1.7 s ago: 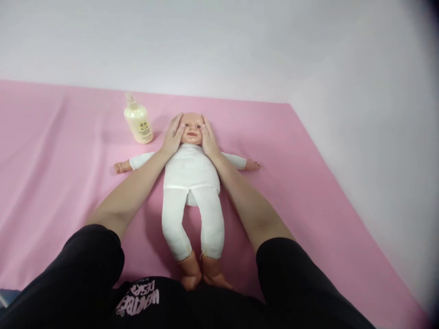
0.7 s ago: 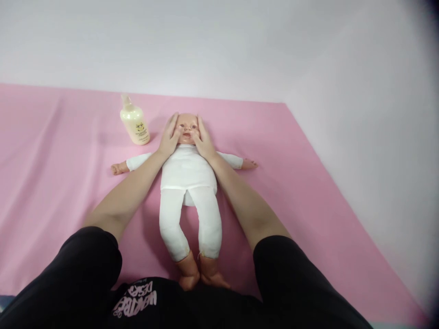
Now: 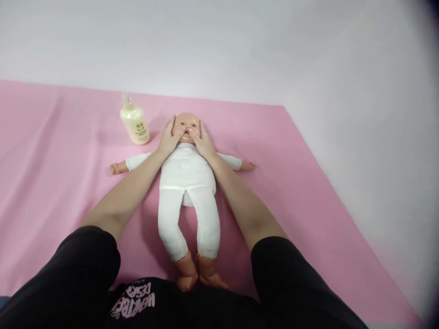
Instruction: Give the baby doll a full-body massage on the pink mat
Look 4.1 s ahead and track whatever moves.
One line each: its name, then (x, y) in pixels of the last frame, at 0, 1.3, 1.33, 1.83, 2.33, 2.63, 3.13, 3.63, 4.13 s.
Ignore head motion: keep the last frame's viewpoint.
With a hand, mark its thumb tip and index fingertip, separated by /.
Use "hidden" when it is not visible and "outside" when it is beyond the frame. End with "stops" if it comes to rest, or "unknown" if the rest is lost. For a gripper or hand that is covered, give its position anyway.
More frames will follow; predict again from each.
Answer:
left hand: (183, 128)/(177, 113) (169, 122)/(182, 114) (171, 123)/(182, 114) (171, 122)/(180, 113) (179, 127)/(178, 115) (181, 126)/(178, 114) (174, 119)/(174, 118) (185, 130)/(182, 114) (172, 119)/(176, 119)
right hand: (187, 128)/(197, 117) (201, 125)/(192, 112) (199, 127)/(190, 114) (205, 118)/(193, 114) unknown

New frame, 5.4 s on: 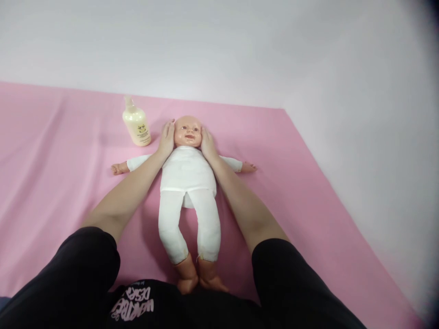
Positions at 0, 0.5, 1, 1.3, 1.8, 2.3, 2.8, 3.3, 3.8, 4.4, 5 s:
left hand: (172, 125)/(176, 119) (181, 130)/(180, 116) (174, 123)/(177, 120) (186, 136)/(181, 117) (173, 122)/(179, 125) (173, 123)/(177, 122) (189, 144)/(179, 118) (176, 127)/(178, 119) (187, 141)/(181, 118) (189, 149)/(180, 116) (185, 142)/(179, 117)

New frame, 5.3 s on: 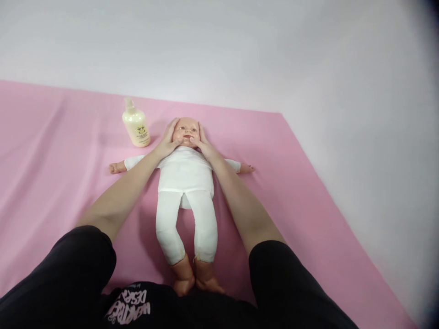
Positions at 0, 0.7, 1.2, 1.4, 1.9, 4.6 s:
left hand: (181, 139)/(179, 119) (177, 134)/(178, 120) (187, 150)/(178, 118) (187, 149)/(178, 118) (179, 139)/(179, 120) (182, 146)/(179, 119)
right hand: (189, 138)/(199, 121) (193, 141)/(193, 124) (188, 150)/(199, 123) (186, 149)/(199, 122) (195, 145)/(197, 121) (186, 147)/(200, 122)

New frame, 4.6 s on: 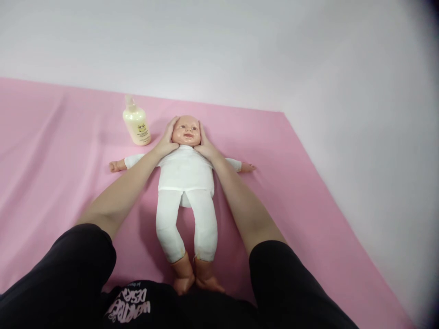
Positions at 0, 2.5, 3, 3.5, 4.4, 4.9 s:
right hand: (187, 146)/(201, 120) (191, 139)/(199, 122) (193, 132)/(197, 120) (198, 126)/(197, 120) (201, 128)/(197, 119) (182, 132)/(176, 121)

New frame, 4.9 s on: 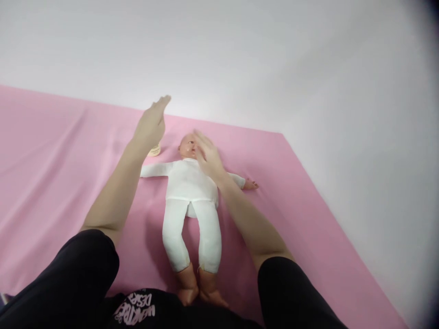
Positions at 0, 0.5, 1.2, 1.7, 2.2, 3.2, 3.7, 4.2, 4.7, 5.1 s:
left hand: (165, 113)/(172, 103) (214, 182)/(221, 179) (206, 171)/(211, 165) (194, 174)/(193, 160) (206, 199)/(215, 190) (189, 175)/(197, 171) (188, 173)/(194, 165) (183, 167)/(185, 160) (167, 163)/(167, 161) (166, 162)/(164, 161)

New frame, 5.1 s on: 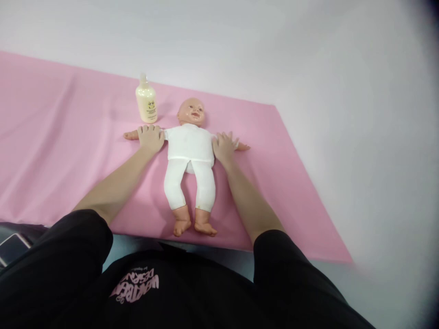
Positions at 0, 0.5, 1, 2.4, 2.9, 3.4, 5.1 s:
left hand: (162, 132)/(161, 131) (162, 132)/(160, 131) (165, 131)/(163, 128) (152, 129)/(150, 124) unknown
right hand: (215, 138)/(215, 134) (159, 192)/(153, 183) (203, 139)/(202, 130) (228, 138)/(230, 136) unknown

